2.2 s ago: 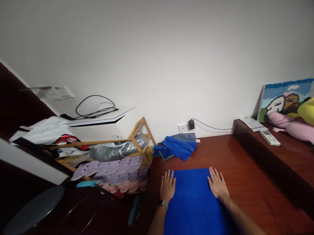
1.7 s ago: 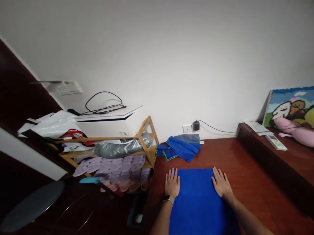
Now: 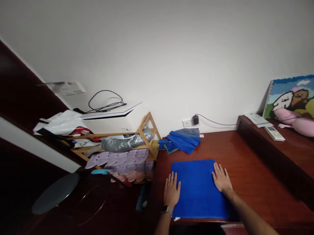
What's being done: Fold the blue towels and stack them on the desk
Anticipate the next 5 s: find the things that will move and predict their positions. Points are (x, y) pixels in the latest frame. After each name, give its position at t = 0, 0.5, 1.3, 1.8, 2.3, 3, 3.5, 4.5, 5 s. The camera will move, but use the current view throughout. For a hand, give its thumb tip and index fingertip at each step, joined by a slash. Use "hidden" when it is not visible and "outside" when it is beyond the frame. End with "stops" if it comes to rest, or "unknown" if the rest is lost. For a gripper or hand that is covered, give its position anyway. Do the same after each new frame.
left hand: (177, 181)/(176, 172) (177, 181)/(176, 171) (177, 192)/(174, 181) (176, 192)/(173, 182) (215, 199)/(213, 185) (180, 204)/(178, 191) (178, 205)/(178, 191) (172, 168)/(171, 161) (157, 176)/(155, 170)
right hand: (212, 172)/(213, 163) (215, 186)/(215, 176) (214, 185)/(215, 175) (217, 197)/(217, 184) (217, 198)/(217, 185) (218, 198)/(217, 185) (209, 165)/(210, 158) (209, 167)/(210, 159) (208, 168)/(210, 160)

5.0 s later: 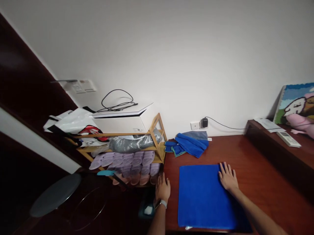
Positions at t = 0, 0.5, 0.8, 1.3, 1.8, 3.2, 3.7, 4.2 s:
blue towel: (206, 195) (215, 192) (235, 176) (238, 150) (241, 150) stops
blue towel: (191, 144) (191, 144) (191, 144) (191, 144) (191, 144) (204, 143) (248, 167) (232, 211)
left hand: (166, 179)/(164, 173) (166, 178)/(164, 172) (166, 178)/(163, 172) (166, 179)/(164, 172) (166, 179)/(164, 173) (176, 183)/(175, 174) (198, 185)/(201, 180) (198, 206)/(196, 206)
right hand: (220, 172)/(221, 165) (206, 198)/(209, 185) (227, 181)/(229, 171) (231, 156)/(232, 149) (214, 150)/(212, 149) (216, 86)/(215, 96) outside (244, 214)/(231, 198)

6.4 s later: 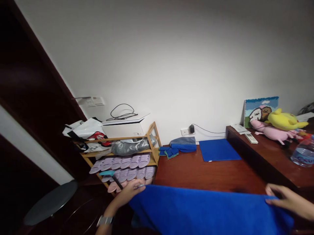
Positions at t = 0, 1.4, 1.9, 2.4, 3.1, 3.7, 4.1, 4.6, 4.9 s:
blue towel: (206, 210) (202, 185) (202, 187) (203, 184) stops
left hand: (147, 186)/(145, 188) (155, 209)/(163, 202) (155, 217)/(161, 212) (156, 197)/(160, 195) (166, 176)/(165, 169) stops
right hand: (263, 197)/(273, 199) (254, 200)/(252, 199) (254, 201)/(253, 201) (194, 178)/(193, 172) (179, 174)/(179, 167) (230, 169)/(233, 164) (231, 168)/(233, 164) (178, 172)/(179, 166) (206, 170)/(207, 164)

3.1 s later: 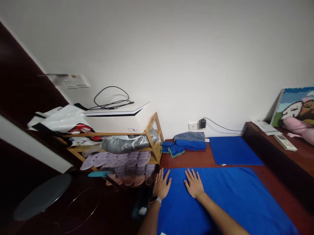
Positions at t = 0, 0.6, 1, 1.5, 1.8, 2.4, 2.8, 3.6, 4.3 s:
left hand: (169, 178)/(169, 170) (169, 177)/(169, 169) (169, 177)/(168, 168) (170, 178)/(168, 169) (170, 177)/(168, 168) (170, 176)/(168, 168) (173, 180)/(173, 171) (169, 204)/(169, 191) (169, 179)/(169, 171)
right hand: (186, 180)/(186, 170) (250, 177)/(252, 169) (251, 176)/(252, 170) (185, 178)/(186, 168) (219, 176)/(219, 168) (251, 175)/(253, 169) (224, 177)/(225, 169) (267, 211)/(270, 199) (203, 183)/(202, 172)

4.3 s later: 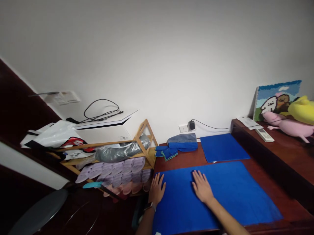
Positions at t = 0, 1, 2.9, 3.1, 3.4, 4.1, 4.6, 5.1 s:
blue towel: (209, 196) (209, 196) (201, 196) (190, 201) (173, 207) (171, 206) (172, 214) (228, 212)
left hand: (163, 182)/(163, 175) (164, 179)/(163, 171) (245, 207)/(242, 203) unknown
right hand: (194, 182)/(193, 172) (242, 169)/(243, 162) (229, 155)/(226, 154) (202, 154)/(199, 155) (158, 170)/(159, 170) (158, 178)/(157, 177) (170, 173)/(173, 172) (238, 151)/(233, 146)

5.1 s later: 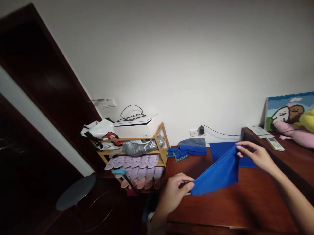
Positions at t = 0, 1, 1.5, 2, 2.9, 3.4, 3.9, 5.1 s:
blue towel: (220, 174) (203, 199) (203, 199) (197, 198) (205, 159) (207, 173) (212, 183) (203, 196)
left hand: (193, 184)/(194, 183) (171, 212)/(174, 209) (176, 206)/(175, 205) (173, 212)/(172, 210) (173, 144)/(173, 141) (174, 148)/(172, 145) (171, 176)/(170, 174) (168, 204)/(171, 205)
right hand: (238, 148)/(235, 145) (209, 192)/(207, 187) (206, 179)/(203, 173) (185, 172)/(185, 172) (234, 146)/(232, 145) (236, 148)/(234, 147) (257, 169)/(255, 164) (214, 179)/(213, 172)

